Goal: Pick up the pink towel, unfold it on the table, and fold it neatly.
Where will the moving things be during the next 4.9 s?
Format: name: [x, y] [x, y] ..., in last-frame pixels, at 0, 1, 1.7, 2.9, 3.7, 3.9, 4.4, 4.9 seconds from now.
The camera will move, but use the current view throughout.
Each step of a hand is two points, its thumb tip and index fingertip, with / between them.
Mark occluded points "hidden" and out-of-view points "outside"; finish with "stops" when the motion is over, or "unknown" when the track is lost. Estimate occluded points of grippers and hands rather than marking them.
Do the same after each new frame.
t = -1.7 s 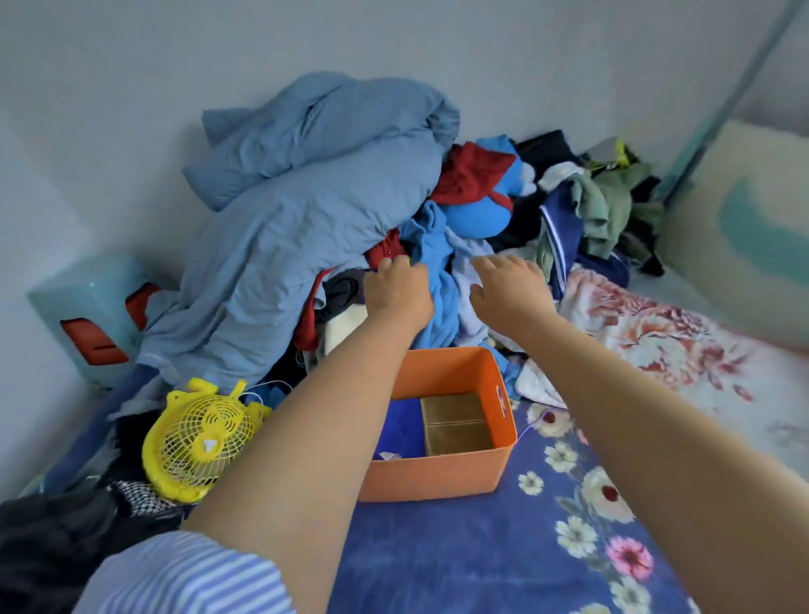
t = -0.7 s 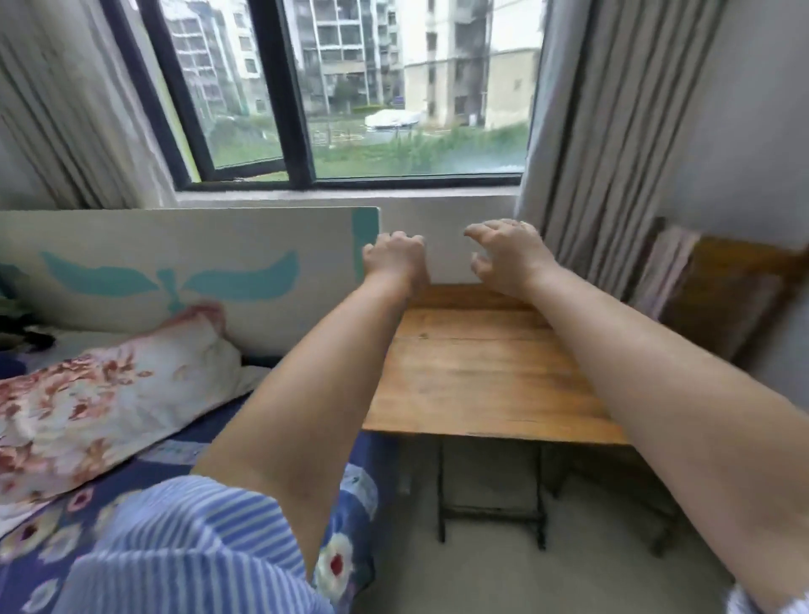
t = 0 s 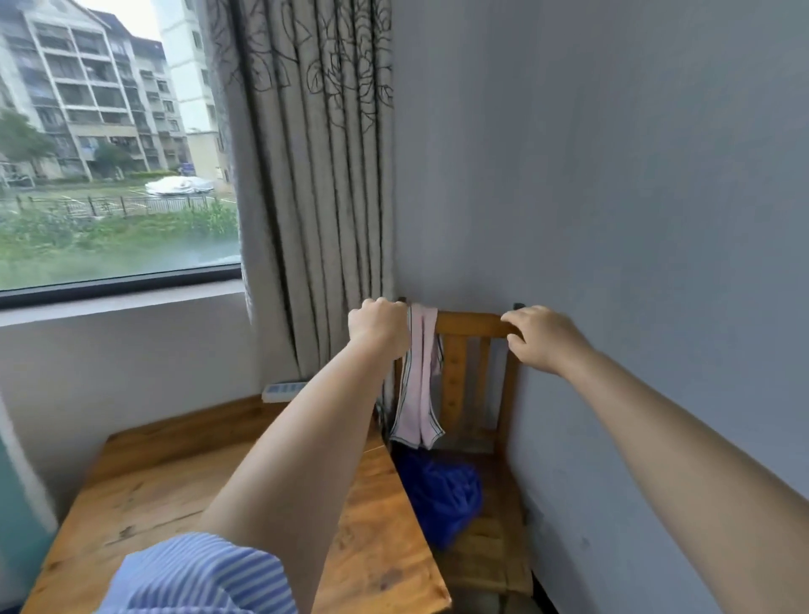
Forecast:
pink towel with striped edges: [418, 377] [419, 363] [416, 358] [249, 517] [255, 575] [248, 579] [256, 555] [261, 570]
left hand: [390, 323]/[391, 314] [411, 314]/[403, 320] [389, 310]/[388, 317] [141, 429]/[139, 442] [147, 555]/[138, 572] [148, 547]/[145, 558] [130, 567]/[128, 572] [132, 591]/[125, 593]
right hand: [510, 330]/[501, 313] [431, 313]/[429, 310] [440, 317]/[436, 314] [261, 392]/[268, 398] [242, 483]/[245, 488] [233, 492]/[241, 495] [292, 494]/[291, 494] [285, 515]/[288, 521]

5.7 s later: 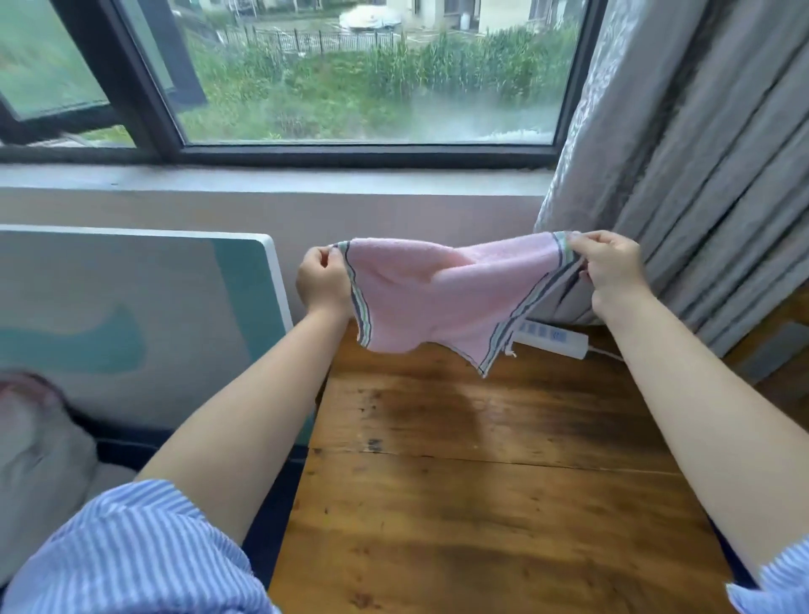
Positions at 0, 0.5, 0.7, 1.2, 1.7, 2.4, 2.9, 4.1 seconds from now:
pink towel with striped edges: [442, 297] [429, 465] [429, 484] [437, 550] [442, 546] [442, 524] [436, 524] [441, 506]
left hand: [329, 252]/[342, 263] [334, 486]/[331, 477] [320, 556]/[325, 549] outside [371, 466]/[373, 465] [358, 445]/[369, 449] [340, 437]/[342, 444] [333, 403]/[340, 402]
right hand: [563, 235]/[573, 246] [524, 486]/[525, 480] [537, 547]/[519, 529] outside [503, 447]/[500, 437] [494, 443]/[490, 429] [493, 430]/[490, 433] [524, 406]/[524, 410]

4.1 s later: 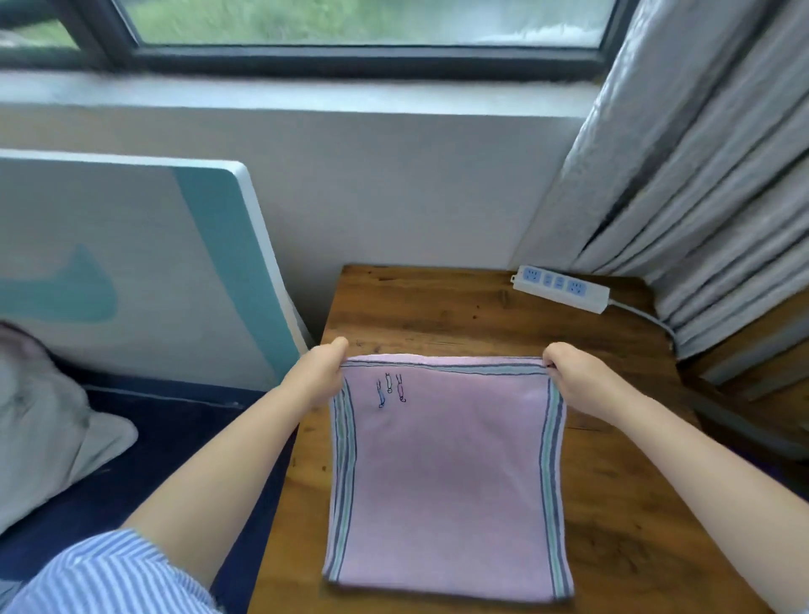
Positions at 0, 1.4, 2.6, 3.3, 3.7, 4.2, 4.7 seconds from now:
pink towel with striped edges: [447, 475] [481, 352] [468, 491] [467, 489] [462, 490] [463, 484] [470, 496]
left hand: [329, 362]/[336, 361] [291, 251]/[312, 237] [349, 603]/[362, 590] [410, 428]/[409, 419] [435, 404]/[431, 377] [403, 384]/[399, 361] [404, 383]/[399, 359]
right hand: [543, 369]/[544, 374] [679, 262]/[682, 256] outside/[562, 604] [509, 472]/[500, 445] [447, 411]/[448, 382] [520, 393]/[529, 370] [543, 399]/[559, 377]

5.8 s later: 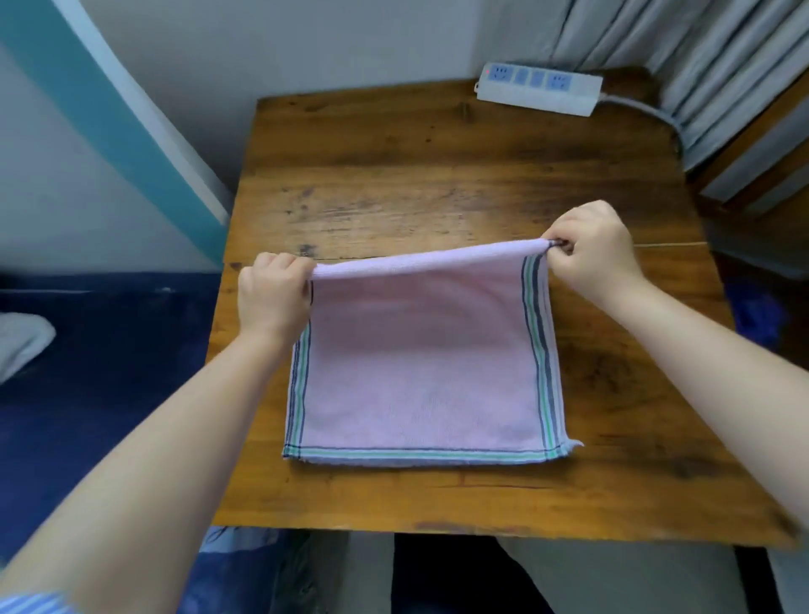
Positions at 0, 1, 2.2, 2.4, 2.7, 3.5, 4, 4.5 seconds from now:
pink towel with striped edges: [426, 354] [424, 399] [426, 396] [432, 392] [425, 394] [433, 408] [535, 378] [577, 358]
left hand: [293, 276]/[303, 265] [290, 487]/[301, 481] [372, 361]/[356, 321] [369, 360]/[353, 322] [363, 399]/[346, 354] [459, 348]/[462, 308] [558, 257]/[550, 226] [563, 221]/[577, 229]
right hand: [558, 240]/[547, 241] [582, 463]/[559, 446] [482, 347]/[501, 309] [522, 351]/[543, 319] [484, 420]/[504, 369] [532, 429]/[552, 427] [647, 300]/[646, 304] [670, 269]/[680, 264]

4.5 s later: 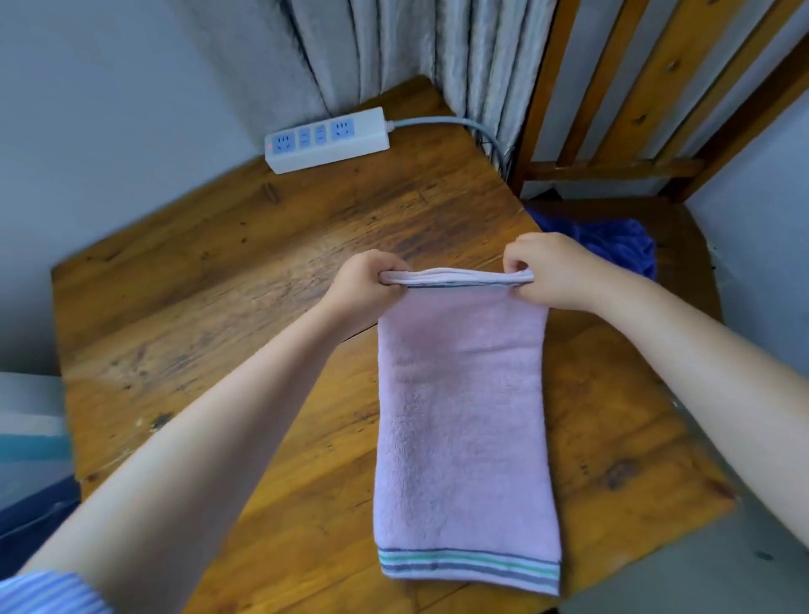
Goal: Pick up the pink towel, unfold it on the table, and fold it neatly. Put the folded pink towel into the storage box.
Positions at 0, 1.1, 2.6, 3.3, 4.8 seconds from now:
pink towel with striped edges: [464, 428] [467, 461] [470, 483] [472, 481] hidden
left hand: [392, 287]/[409, 290] [395, 562]/[412, 546] [435, 484]/[418, 443] [390, 531]/[369, 513] unknown
right hand: [512, 289]/[513, 288] outside/[540, 611] [476, 484]/[497, 442] [443, 446]/[416, 400] unknown

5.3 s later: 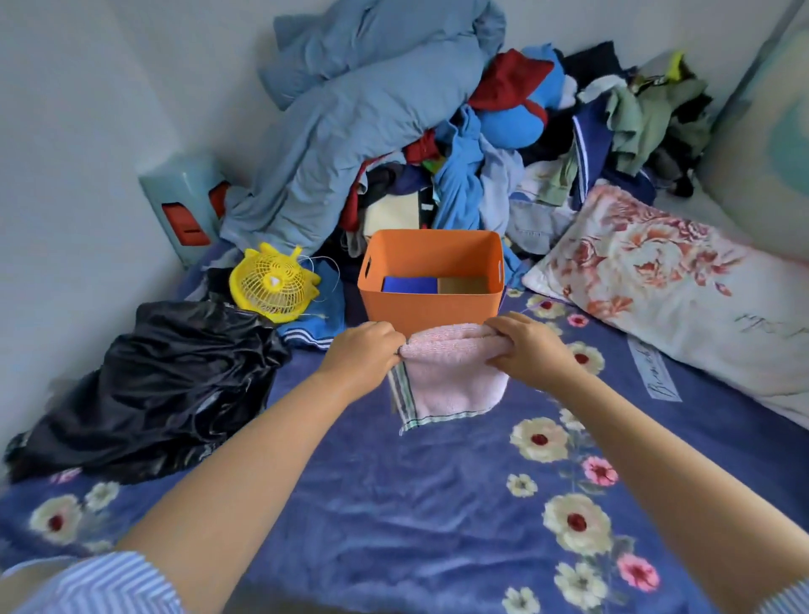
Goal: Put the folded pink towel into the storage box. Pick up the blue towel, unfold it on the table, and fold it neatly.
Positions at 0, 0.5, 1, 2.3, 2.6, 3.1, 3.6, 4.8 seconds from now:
pink towel with striped edges: [450, 375] [439, 247] [444, 249] [462, 303] [461, 293] [464, 283] [464, 283] hidden
left hand: [398, 348]/[396, 337] [401, 238]/[406, 233] [422, 237]/[422, 241] [456, 297]/[452, 284] [447, 286]/[451, 279] [448, 187]/[450, 180] [470, 145]/[474, 132] unknown
right hand: [491, 359]/[484, 327] [474, 252]/[466, 234] [466, 238]/[459, 231] [471, 291]/[475, 282] [471, 280]/[474, 266] [483, 183]/[479, 168] [547, 135]/[540, 112] unknown

